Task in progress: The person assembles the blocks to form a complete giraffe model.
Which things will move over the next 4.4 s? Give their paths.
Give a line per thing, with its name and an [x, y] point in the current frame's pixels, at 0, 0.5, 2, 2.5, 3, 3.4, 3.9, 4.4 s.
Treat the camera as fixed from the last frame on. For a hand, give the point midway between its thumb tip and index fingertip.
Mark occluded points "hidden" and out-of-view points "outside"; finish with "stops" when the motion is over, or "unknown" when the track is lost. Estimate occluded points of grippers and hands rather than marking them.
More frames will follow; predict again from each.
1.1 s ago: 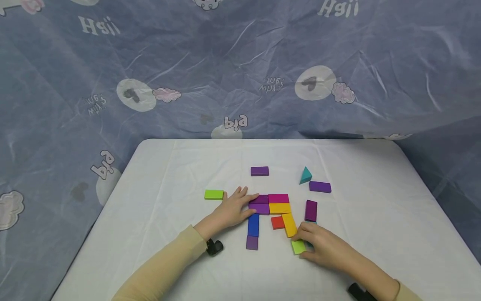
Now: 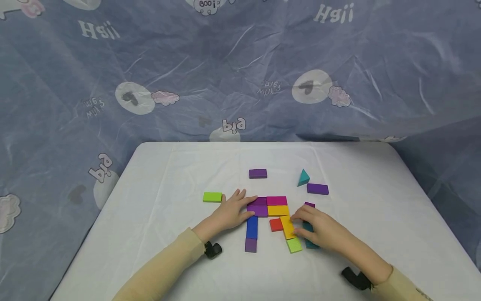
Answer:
right hand: [297, 228] [288, 204] [289, 214] [288, 222] [288, 221] unknown

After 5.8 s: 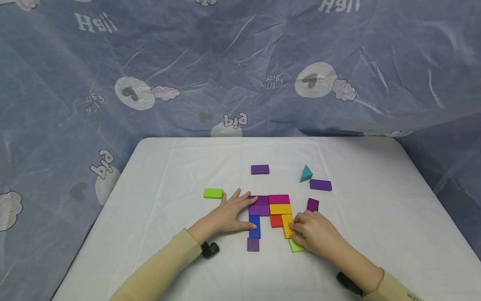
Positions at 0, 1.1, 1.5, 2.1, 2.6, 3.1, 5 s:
dark magenta rectangular block: [313, 206] [313, 206] [313, 206] [313, 206] [313, 206] [311, 209] [297, 201]
right hand: [296, 233] [293, 230] [295, 231] [300, 246] [300, 249] [311, 218] [301, 202]

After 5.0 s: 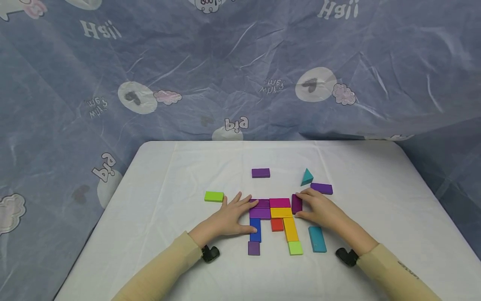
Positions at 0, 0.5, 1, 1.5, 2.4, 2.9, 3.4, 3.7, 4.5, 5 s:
right hand: [301, 205] [295, 204] [291, 207] [291, 208] [298, 203] [301, 205] [301, 205] [301, 205] [316, 243] [313, 238]

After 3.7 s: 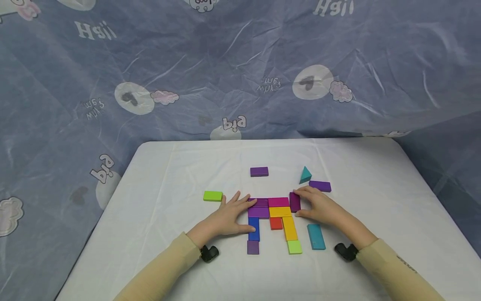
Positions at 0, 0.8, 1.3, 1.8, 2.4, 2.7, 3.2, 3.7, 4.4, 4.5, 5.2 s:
teal rectangular block: [316, 237] [315, 237] [312, 234] [284, 188] [286, 182] [287, 183] stops
right hand: [300, 203] [315, 241] [311, 236] [286, 189] [288, 181] [291, 183] [296, 182] [296, 183] [298, 200] stops

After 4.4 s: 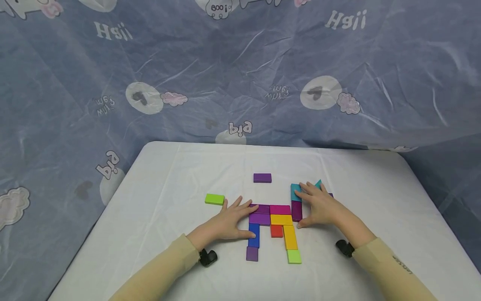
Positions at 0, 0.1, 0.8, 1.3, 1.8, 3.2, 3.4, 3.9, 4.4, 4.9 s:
purple rectangular block: [262, 177] [262, 177] [262, 177] [262, 177] [262, 177] [263, 178] [269, 174] [298, 171] [298, 173] [295, 174]
right hand: [301, 208] [301, 208] [301, 207] [290, 189] [279, 178] [272, 179] [278, 177] [306, 173] stops

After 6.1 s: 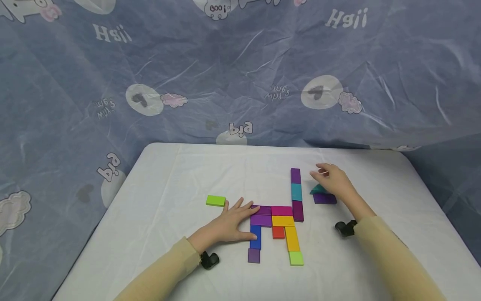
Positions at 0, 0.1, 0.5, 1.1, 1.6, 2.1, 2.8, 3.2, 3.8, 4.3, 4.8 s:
violet rectangular block: [325, 199] [325, 199] [325, 199] [323, 198] [324, 199] [334, 184] [307, 161] [303, 164] [296, 161] [291, 161] [291, 161]
right hand: [319, 170] [325, 173] [335, 186] [333, 202] [333, 202] [343, 184] [318, 162] [315, 165] [306, 164] [300, 165] [301, 165]

